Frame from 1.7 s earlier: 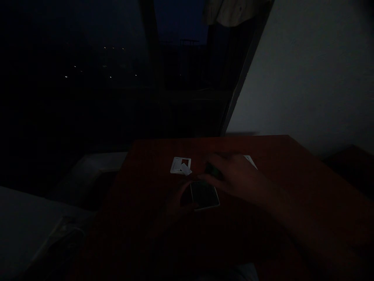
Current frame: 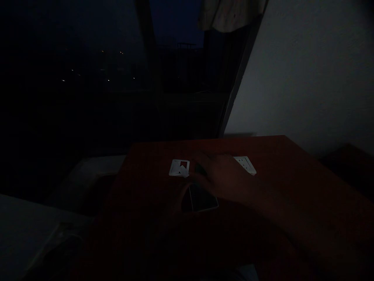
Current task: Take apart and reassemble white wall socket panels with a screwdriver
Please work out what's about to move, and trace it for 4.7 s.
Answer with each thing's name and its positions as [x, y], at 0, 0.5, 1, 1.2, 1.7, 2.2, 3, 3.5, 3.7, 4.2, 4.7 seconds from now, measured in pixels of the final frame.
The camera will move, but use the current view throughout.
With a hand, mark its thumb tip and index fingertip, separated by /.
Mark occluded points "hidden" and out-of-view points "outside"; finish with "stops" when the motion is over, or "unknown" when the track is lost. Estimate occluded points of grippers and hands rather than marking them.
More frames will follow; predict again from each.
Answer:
right hand: [197, 171]/[193, 162] [196, 171]/[197, 161] [199, 179]/[192, 165] [194, 176]/[193, 163] [193, 173]/[193, 161] [200, 173]/[190, 154] [199, 174]/[193, 160] [199, 175]/[188, 164] [192, 168]/[194, 159] [194, 170]/[190, 155] [199, 175]/[190, 158]

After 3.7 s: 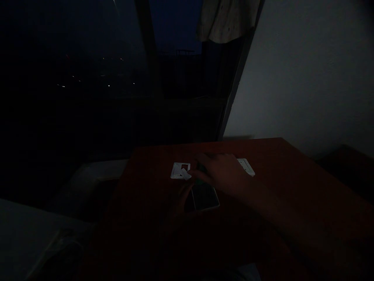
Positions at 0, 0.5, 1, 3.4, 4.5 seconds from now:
right hand: [194, 170]/[195, 162] [195, 172]/[192, 158] [200, 177]/[192, 160] [195, 176]/[190, 163] [192, 174]/[201, 167]

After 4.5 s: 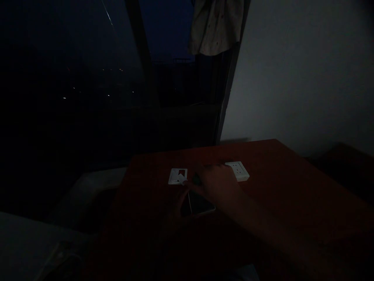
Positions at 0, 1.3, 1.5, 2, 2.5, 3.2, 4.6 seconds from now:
green-handled screwdriver: [197, 180] [212, 184] [212, 185] [212, 185] [212, 185] [211, 185] [206, 186]
white switch rocker: [182, 180] [184, 179] [184, 180] [187, 179] [199, 198] stops
left hand: [197, 214]/[190, 187] [185, 183]/[186, 175] [185, 185]/[187, 178] [189, 188]/[189, 173] [203, 211]/[202, 188] [194, 199]/[193, 189] [196, 199]/[193, 188]
right hand: [187, 180]/[196, 172] [217, 189]/[212, 189] [216, 190]/[212, 189] [216, 190]/[212, 189] [216, 191]/[212, 190] [205, 194]/[208, 189] [200, 195]/[206, 186]

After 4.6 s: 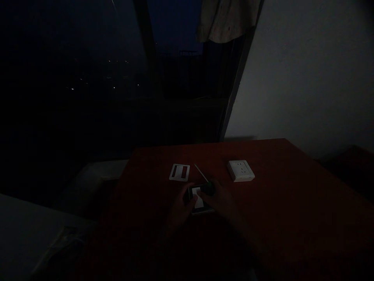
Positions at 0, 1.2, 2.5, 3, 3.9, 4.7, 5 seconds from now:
green-handled screwdriver: [208, 183] [219, 180] [223, 180] [219, 181] [217, 183] stops
white switch rocker: [179, 172] [179, 172] [201, 180] [209, 193] [208, 196] stops
left hand: [196, 195]/[194, 184] [189, 190]/[189, 182] [203, 184]/[200, 171] [201, 195]/[204, 183] [201, 197]/[202, 187] [204, 199]/[203, 186] [205, 199]/[202, 185]
right hand: [201, 192]/[207, 183] [214, 182]/[212, 188] [215, 184]/[214, 188] [211, 187]/[210, 185] [208, 190]/[208, 188] stops

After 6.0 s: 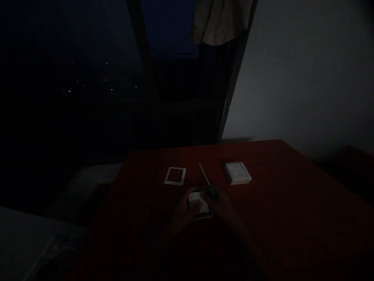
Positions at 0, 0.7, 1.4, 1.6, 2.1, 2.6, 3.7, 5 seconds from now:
green-handled screwdriver: [210, 186] [215, 184] [214, 183] [215, 183] [214, 184] [212, 185] [250, 191] [233, 186]
square switch base box: [200, 205] [197, 205] [197, 205] [197, 205] [199, 204] [199, 203] [216, 176] [219, 175]
white switch rocker: [194, 201] [193, 204] [193, 204] [193, 204] [194, 203] [195, 202] [213, 174] [215, 172]
white switch rocker: [203, 201] [202, 202] [202, 202] [202, 202] [203, 201] [203, 200] [219, 173] [222, 172]
white square cover frame: [175, 176] [176, 177] [174, 174] [186, 185] [199, 202] [199, 202] [216, 173] [219, 173]
left hand: [201, 203]/[199, 189] [182, 187]/[183, 174] [178, 181]/[176, 166] [187, 197]/[185, 174] [199, 219]/[199, 189] [199, 217]/[195, 188] [217, 186]/[213, 165] [192, 191]/[195, 184]
right hand: [203, 193]/[203, 191] [210, 187]/[210, 195] [210, 188]/[212, 196] [210, 187]/[211, 195] [209, 188]/[210, 195] [206, 190]/[206, 190] [255, 195]/[245, 195] [242, 191]/[232, 185]

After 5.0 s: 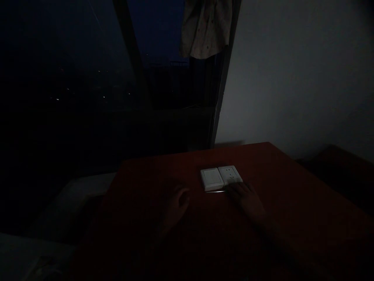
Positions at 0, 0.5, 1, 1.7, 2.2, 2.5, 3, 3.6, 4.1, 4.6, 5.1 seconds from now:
right hand: [236, 195]/[226, 189] [235, 194]/[226, 189] [235, 196]/[226, 188] [186, 192]/[184, 200] stops

